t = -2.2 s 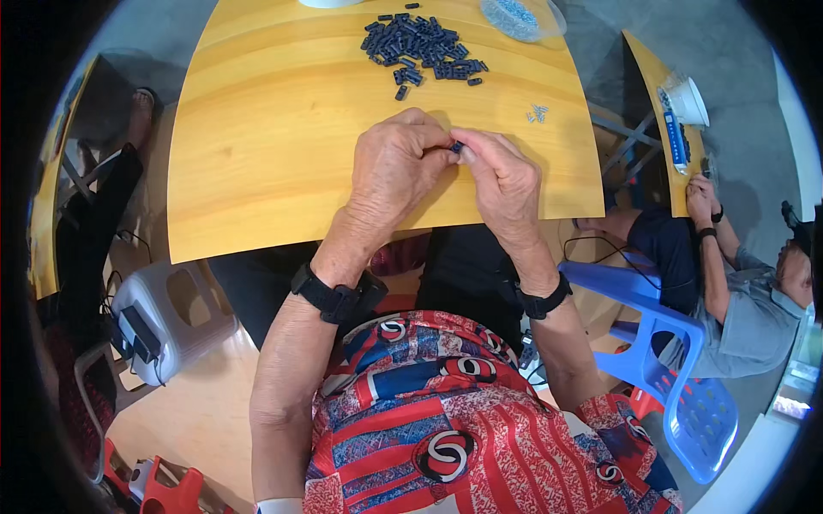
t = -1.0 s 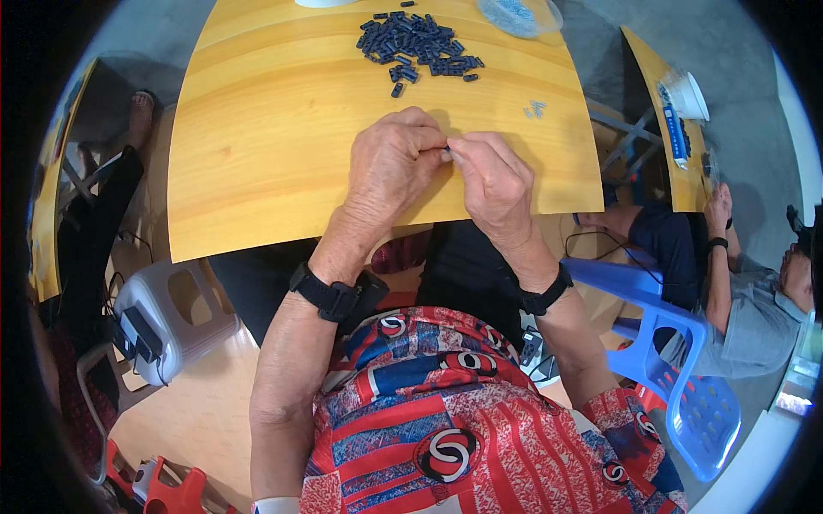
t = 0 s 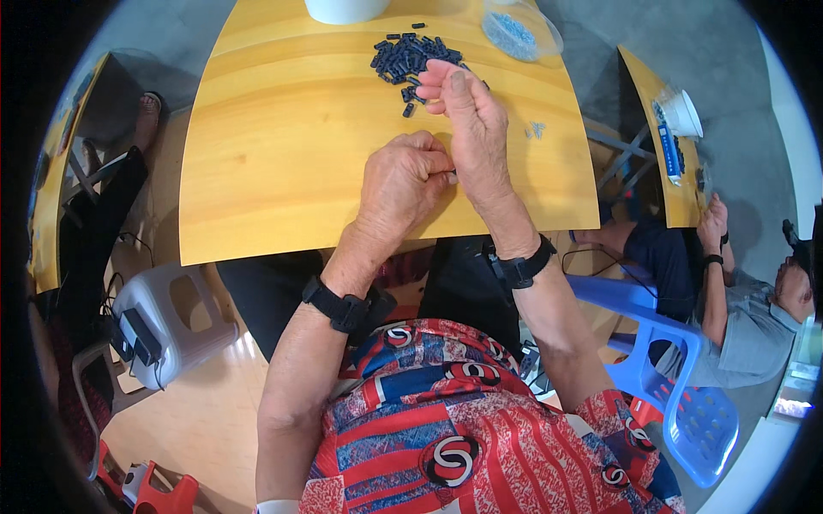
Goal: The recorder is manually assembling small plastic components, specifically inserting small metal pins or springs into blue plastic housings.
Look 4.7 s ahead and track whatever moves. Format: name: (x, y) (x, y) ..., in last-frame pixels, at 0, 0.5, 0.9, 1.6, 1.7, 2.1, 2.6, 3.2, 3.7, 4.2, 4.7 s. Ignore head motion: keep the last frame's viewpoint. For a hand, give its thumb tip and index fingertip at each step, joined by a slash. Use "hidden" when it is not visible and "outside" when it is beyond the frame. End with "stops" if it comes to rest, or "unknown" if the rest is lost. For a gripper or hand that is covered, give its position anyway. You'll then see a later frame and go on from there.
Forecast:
dark blue plastic housing assembly: hidden hidden hidden (456, 169) (458, 175) (455, 179) (451, 183) (447, 189) hidden hidden hidden
left hand: (448, 181)/(451, 166) (452, 180)/(449, 175) (446, 184)/(449, 179) (447, 181)/(447, 169) (447, 185)/(449, 174) (446, 195)/(449, 188) (436, 198)/(437, 195) (440, 202)/(441, 191) (429, 200)/(440, 190) (427, 209)/(426, 202) (428, 217)/(428, 202)
right hand: (456, 73)/(429, 73) (427, 97)/(409, 94) (413, 108)/(401, 113) (503, 87)/(440, 90) (510, 89)/(445, 89) (480, 92)/(424, 107) unknown

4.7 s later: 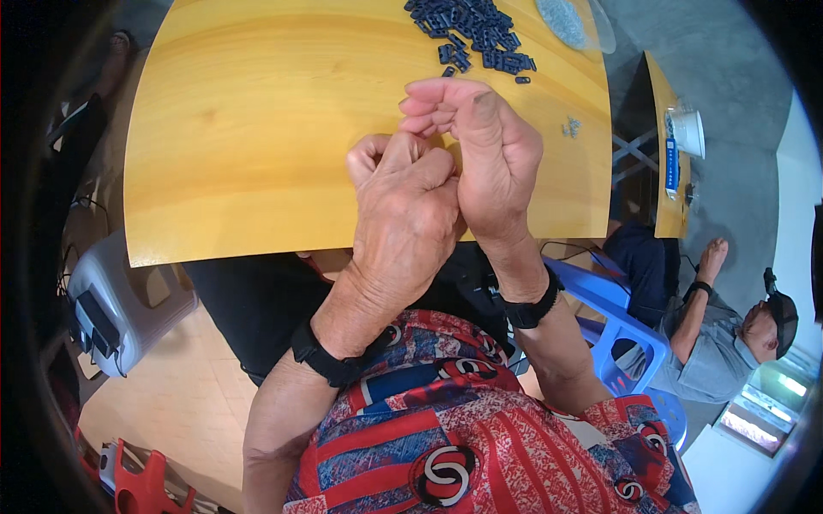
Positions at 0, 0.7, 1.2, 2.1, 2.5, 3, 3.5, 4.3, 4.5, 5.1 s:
dark blue plastic housing assembly: hidden (466, 183) (490, 196) (480, 198) (476, 199) hidden hidden hidden hidden (466, 197)
left hand: (449, 210)/(455, 195) (446, 199)/(451, 186) (471, 206)/(480, 200) (459, 209)/(463, 200) (455, 210)/(461, 197) (450, 211)/(459, 206) (446, 213)/(453, 204) (444, 211)/(453, 201) (442, 211)/(449, 202) (452, 211)/(455, 203)
right hand: (466, 94)/(424, 98) (557, 88)/(480, 75) (576, 98)/(507, 84) (519, 91)/(453, 98) (543, 82)/(473, 86) (468, 104)/(448, 106) (461, 107)/(442, 109) (438, 118)/(438, 111) (437, 115)/(438, 110) (536, 72)/(472, 76)

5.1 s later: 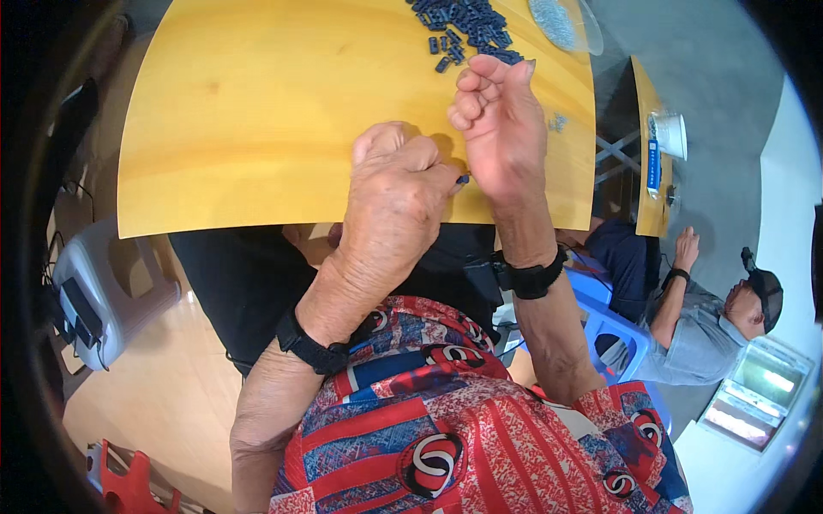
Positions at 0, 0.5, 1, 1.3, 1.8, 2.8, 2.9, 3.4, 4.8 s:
left hand: (448, 193)/(451, 185) (446, 189)/(448, 180) (444, 193)/(444, 184) (441, 189)/(445, 181) (441, 187)/(446, 178) (444, 199)/(441, 191) (446, 201)/(443, 192) (457, 206)/(451, 203) (496, 196)/(497, 198)
right hand: (531, 67)/(473, 68) (542, 77)/(475, 71) (539, 72)/(469, 56) (537, 73)/(485, 62) (544, 86)/(498, 80) (459, 201)/(471, 162) (453, 208)/(470, 163) (448, 216)/(476, 196) (488, 221)/(522, 226)

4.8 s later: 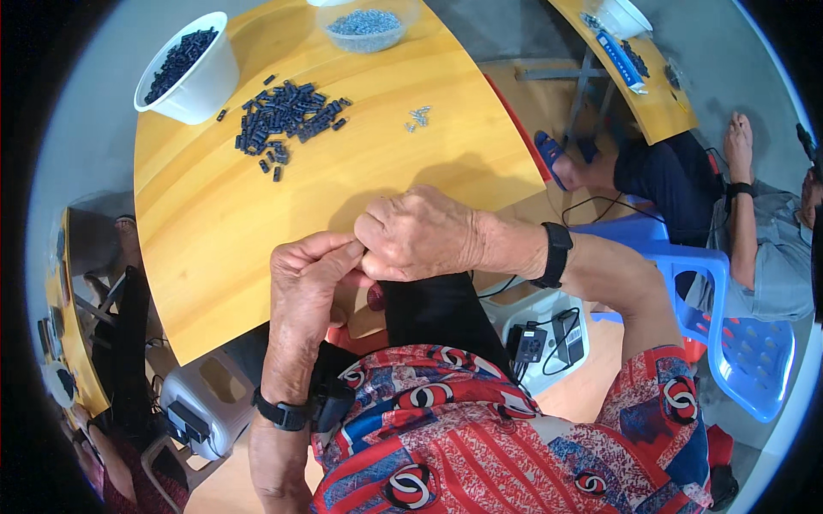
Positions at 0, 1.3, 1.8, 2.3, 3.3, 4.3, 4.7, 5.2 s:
dark blue plastic housing half: (276, 173) (276, 173) (281, 181) (242, 177) (237, 174) (257, 150) (310, 171) (307, 161)
dark blue plastic housing half: (264, 166) (264, 166) (264, 166) (264, 166) (264, 166) (308, 165) (324, 171) (324, 171)
small dark plastic insert: hidden hidden hidden hidden hidden (321, 169) (348, 170) (339, 169)
left hand: (352, 247)/(362, 245) (262, 201)/(259, 185) (279, 193)/(277, 184) (236, 182)/(247, 180) (234, 184)/(235, 177) (255, 160)/(257, 151) (302, 178)/(312, 171) (300, 165)/(310, 161)
right hand: (378, 264)/(409, 251) (541, 147)/(541, 133) (500, 165)/(487, 157) (318, 191)/(320, 181) (296, 161)/(292, 156) (329, 171)/(330, 165) (356, 175)/(357, 170) (348, 170)/(344, 167)

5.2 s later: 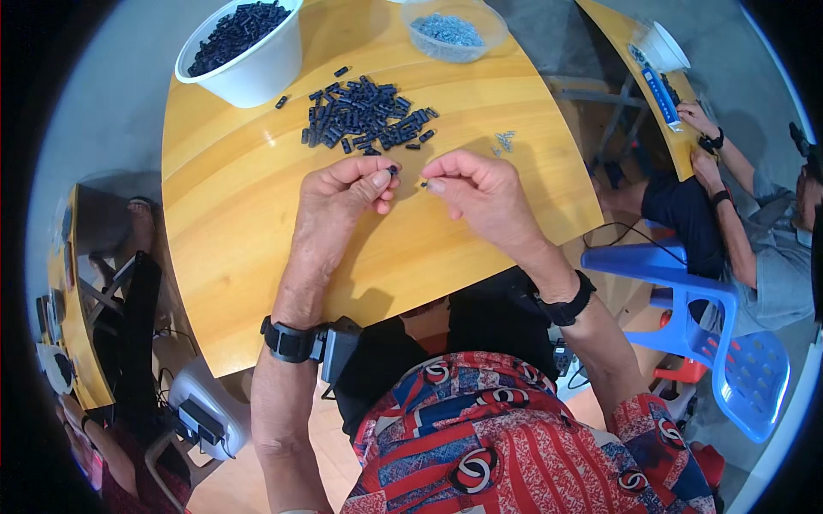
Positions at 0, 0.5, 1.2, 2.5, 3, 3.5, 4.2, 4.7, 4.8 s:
dark blue plastic housing half: (392, 171) (402, 184) (405, 186) (405, 192) (407, 187) (410, 186) (413, 191) stops
tiny metal spring: hidden hidden hidden hidden (437, 176) (421, 183) (418, 189) stops
left hand: (383, 174)/(392, 170) (393, 187)/(402, 183) (395, 192)/(404, 188) (397, 198)/(403, 194) (396, 193)/(405, 189) (399, 192)/(407, 190) (403, 195)/(412, 194) (405, 204)/(414, 198) (406, 208)/(413, 200)
right hand: (434, 186)/(429, 182) (432, 188)/(430, 187) (425, 189)/(416, 183) (489, 155)/(491, 149) (449, 167)/(440, 168) (428, 175)/(416, 170) (420, 186)/(410, 169) stops

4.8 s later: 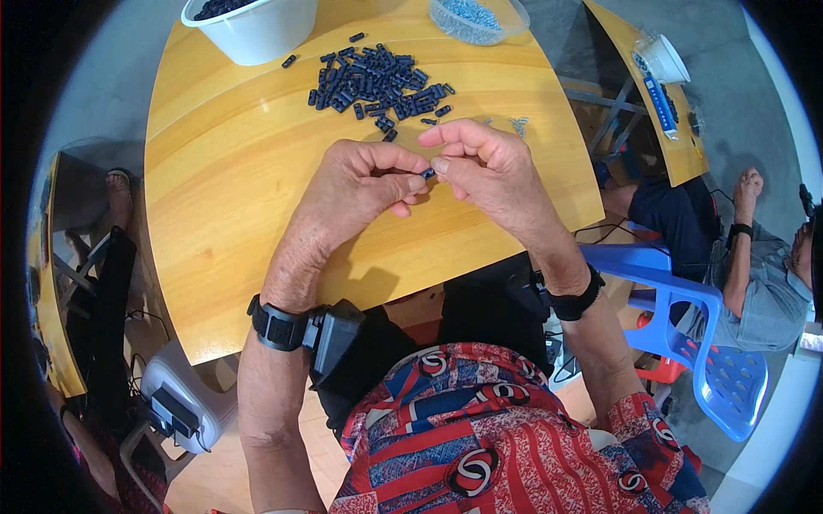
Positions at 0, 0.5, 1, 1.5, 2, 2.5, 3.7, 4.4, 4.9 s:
dark blue plastic housing half: (427, 173) (429, 176) (424, 173) (421, 161) (412, 162) (412, 151) (426, 165) stops
dark blue plastic housing half: hidden hidden hidden hidden hidden (450, 156) (432, 161) (428, 166) (427, 158)
tiny metal spring: (432, 171) (433, 173) (428, 167) (423, 159) (418, 155) (414, 150) hidden hidden hidden
left hand: (419, 183)/(425, 176) (422, 185)/(428, 178) (422, 181)/(427, 180) (414, 166)/(420, 165) (407, 166)/(413, 166) (404, 157)/(408, 151) (420, 170)/(426, 166) (420, 173)/(426, 172) (410, 170)/(418, 170)
right hand: (438, 165)/(426, 147) (438, 171)/(427, 152) (428, 171)/(417, 156) (444, 168)/(438, 159) (437, 172)/(429, 167) (453, 163)/(465, 152) (439, 158)/(433, 153) (437, 159)/(437, 159) (418, 163)/(421, 164)

